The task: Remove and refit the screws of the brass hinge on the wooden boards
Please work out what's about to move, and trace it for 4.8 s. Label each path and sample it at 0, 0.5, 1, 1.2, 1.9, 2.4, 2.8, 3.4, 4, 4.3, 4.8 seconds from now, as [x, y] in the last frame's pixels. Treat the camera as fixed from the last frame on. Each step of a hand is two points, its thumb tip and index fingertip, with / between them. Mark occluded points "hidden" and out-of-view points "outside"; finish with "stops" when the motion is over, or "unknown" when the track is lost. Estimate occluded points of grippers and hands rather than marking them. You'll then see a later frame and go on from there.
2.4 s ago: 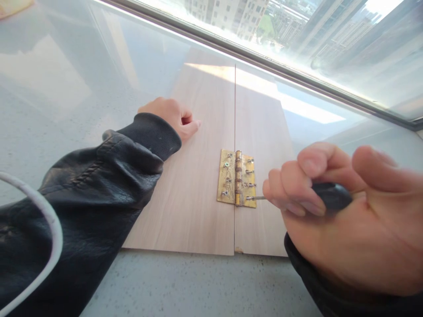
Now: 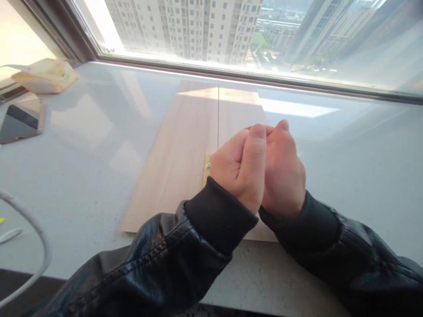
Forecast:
black-handled screwdriver: [229, 164] [231, 167] [232, 171] [234, 167] [252, 175] hidden hidden hidden hidden hidden hidden
left hand: [263, 123]/[257, 164] [283, 146]/[243, 183] [266, 138]/[243, 186] [285, 143]/[233, 184] [294, 149]/[244, 192] [317, 143]/[244, 195] [252, 136]/[253, 198] [229, 148]/[254, 172] [252, 154]/[265, 202] [294, 160]/[271, 192] [250, 167]/[248, 202]
right hand: [280, 121]/[248, 136] [335, 145]/[310, 154] [318, 152]/[303, 160] [312, 153]/[301, 160] [304, 158]/[296, 166] [302, 160]/[294, 168] [300, 161]/[294, 168] [297, 163]/[292, 171] [295, 164]/[291, 172] stops

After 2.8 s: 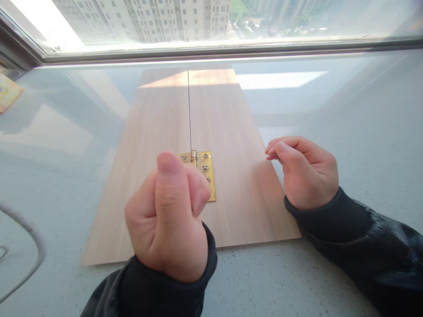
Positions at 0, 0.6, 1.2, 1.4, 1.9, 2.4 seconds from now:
left hand: [170, 139]/[193, 217] [167, 154]/[191, 183] [178, 163]/[208, 221] [240, 158]/[214, 207] [201, 171]/[196, 218] [208, 182]/[214, 201]
right hand: [275, 145]/[268, 154] [271, 147]/[267, 157] [270, 148]/[265, 158] stops

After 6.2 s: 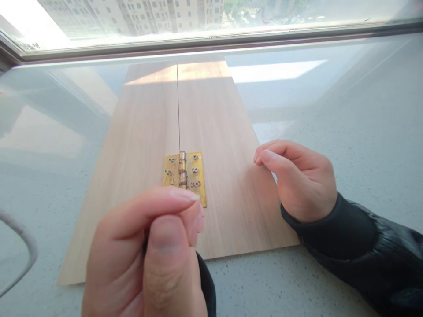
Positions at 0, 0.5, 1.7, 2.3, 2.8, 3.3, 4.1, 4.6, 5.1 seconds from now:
black-handled screwdriver: [146, 240] hidden hidden hidden [159, 231] [165, 200] [168, 217] [155, 225] hidden
left hand: [171, 201]/[184, 192] [160, 160]/[170, 220] [174, 158]/[137, 213] unknown

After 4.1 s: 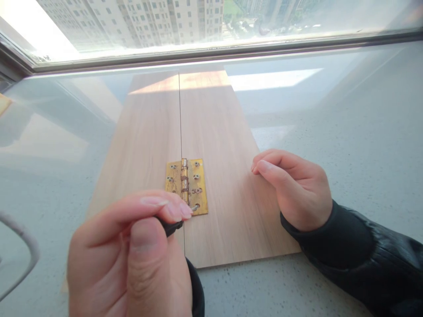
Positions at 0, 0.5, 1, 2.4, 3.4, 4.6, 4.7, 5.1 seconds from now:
black-handled screwdriver: [170, 226] [159, 235] hidden hidden [142, 271] [191, 214] [193, 211] [194, 263]
left hand: [140, 217]/[163, 221] [178, 171]/[170, 253] unknown

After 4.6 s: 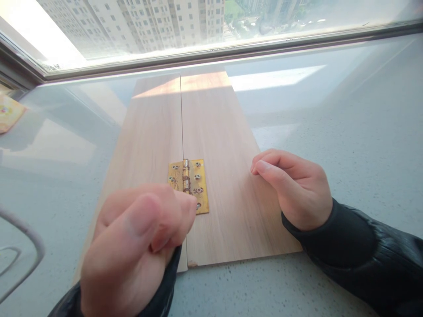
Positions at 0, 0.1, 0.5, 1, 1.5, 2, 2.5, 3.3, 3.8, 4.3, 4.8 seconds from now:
black-handled screwdriver: [189, 211] [191, 209] [190, 256] [140, 247] [152, 230] hidden hidden hidden [152, 256] [150, 219] [149, 194]

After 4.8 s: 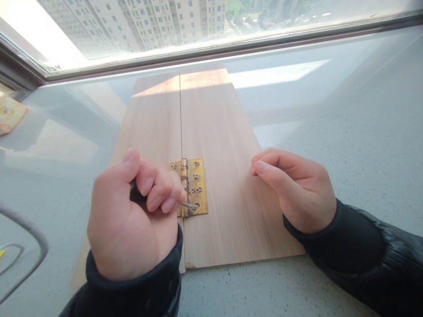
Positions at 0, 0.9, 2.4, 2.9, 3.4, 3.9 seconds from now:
black-handled screwdriver: [142, 195] [159, 268] [170, 230] [167, 226] [141, 244] [146, 227]
left hand: [147, 153]/[139, 198] [170, 188]/[167, 268] [211, 208]/[176, 249] [249, 218]/[173, 247] [141, 188]/[147, 253] [114, 224]/[155, 227]

